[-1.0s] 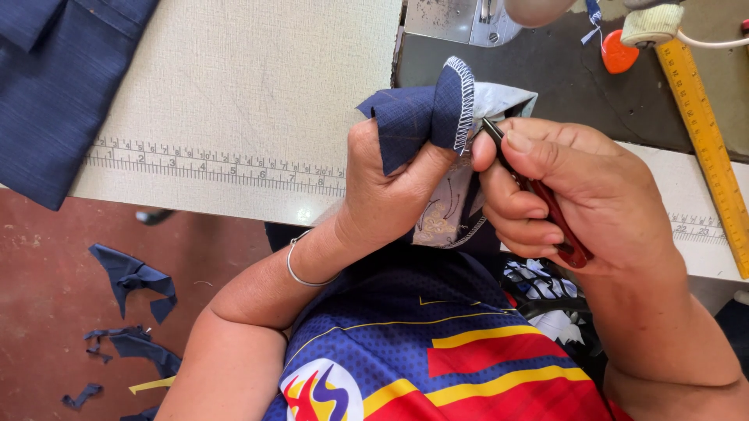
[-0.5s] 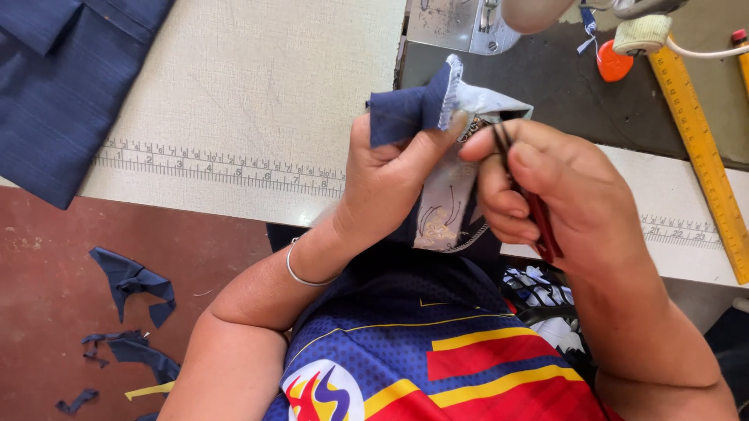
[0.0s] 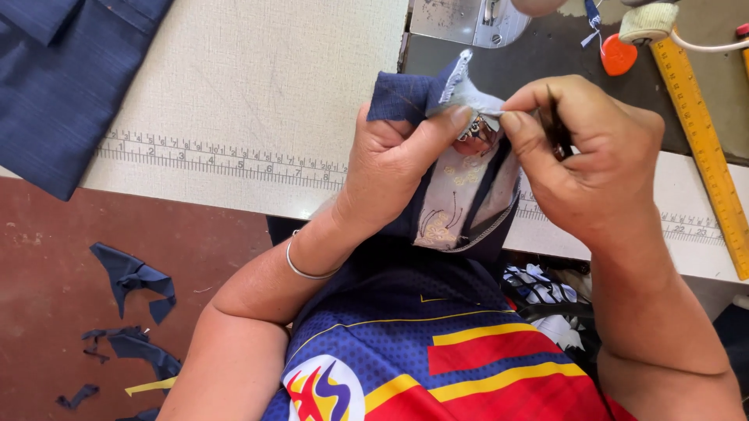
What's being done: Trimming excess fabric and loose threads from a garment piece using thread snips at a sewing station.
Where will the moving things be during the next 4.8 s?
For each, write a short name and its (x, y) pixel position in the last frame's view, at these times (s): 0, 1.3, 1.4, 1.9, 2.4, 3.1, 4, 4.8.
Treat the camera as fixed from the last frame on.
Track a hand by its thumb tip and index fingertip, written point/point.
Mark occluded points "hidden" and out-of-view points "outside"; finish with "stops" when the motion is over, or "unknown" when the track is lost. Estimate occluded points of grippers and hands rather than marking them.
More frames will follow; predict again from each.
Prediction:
navy garment piece with pale lining: (466, 170) (483, 177) (482, 178) (483, 178) (472, 178) (450, 171) (457, 136) (440, 140)
red-handled black thread snips: (558, 131) (567, 110) (573, 126) (558, 209) (536, 232) (503, 230) (594, 107) (536, 123)
left hand: (468, 115)/(477, 132) (482, 135)/(432, 158) (476, 137)/(434, 157) (460, 148)/(425, 164) (479, 132)/(416, 165) (464, 110)/(419, 149) (476, 63)/(452, 60) (457, 75)/(451, 67)
right hand: (509, 112)/(512, 113) (490, 126)/(524, 114) (492, 125)/(524, 124) (519, 160)/(510, 162) (518, 180)/(504, 176) (494, 206)/(479, 166) (554, 103)/(518, 106) (516, 82)/(468, 128)

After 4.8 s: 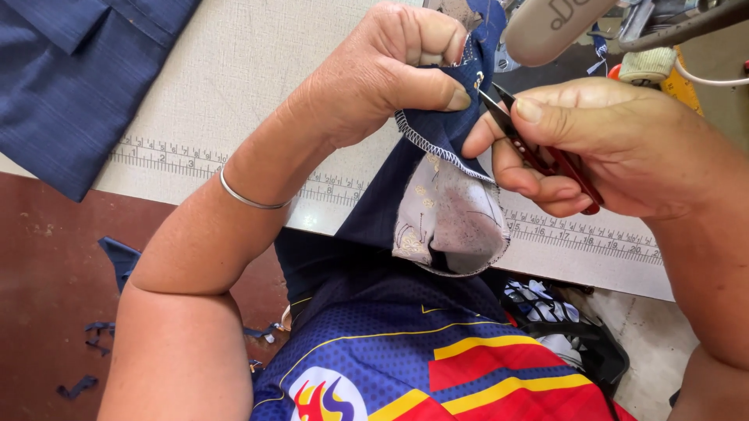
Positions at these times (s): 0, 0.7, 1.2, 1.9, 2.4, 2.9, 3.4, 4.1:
navy garment piece with pale lining: (445, 164) (445, 165) (447, 165) (471, 218) (460, 233) (462, 199) (455, 209) (476, 195)
red-handled black thread snips: (541, 152) (541, 151) (535, 149) (563, 118) (564, 140) (547, 107) (568, 123) (581, 85)
left hand: (464, 102)/(458, 94) (467, 104)/(452, 95) (463, 107)/(455, 99) (473, 176)/(435, 184) (452, 202)/(457, 208) (446, 160)/(430, 164) (456, 159)/(442, 169) (453, 138)/(463, 148)
right hand: (521, 112)/(473, 152) (516, 112)/(471, 155) (508, 118)/(481, 162) (488, 137)/(506, 133) (476, 163)/(490, 154) (499, 112)/(505, 113) (506, 118)/(515, 134) (527, 92)/(534, 91)

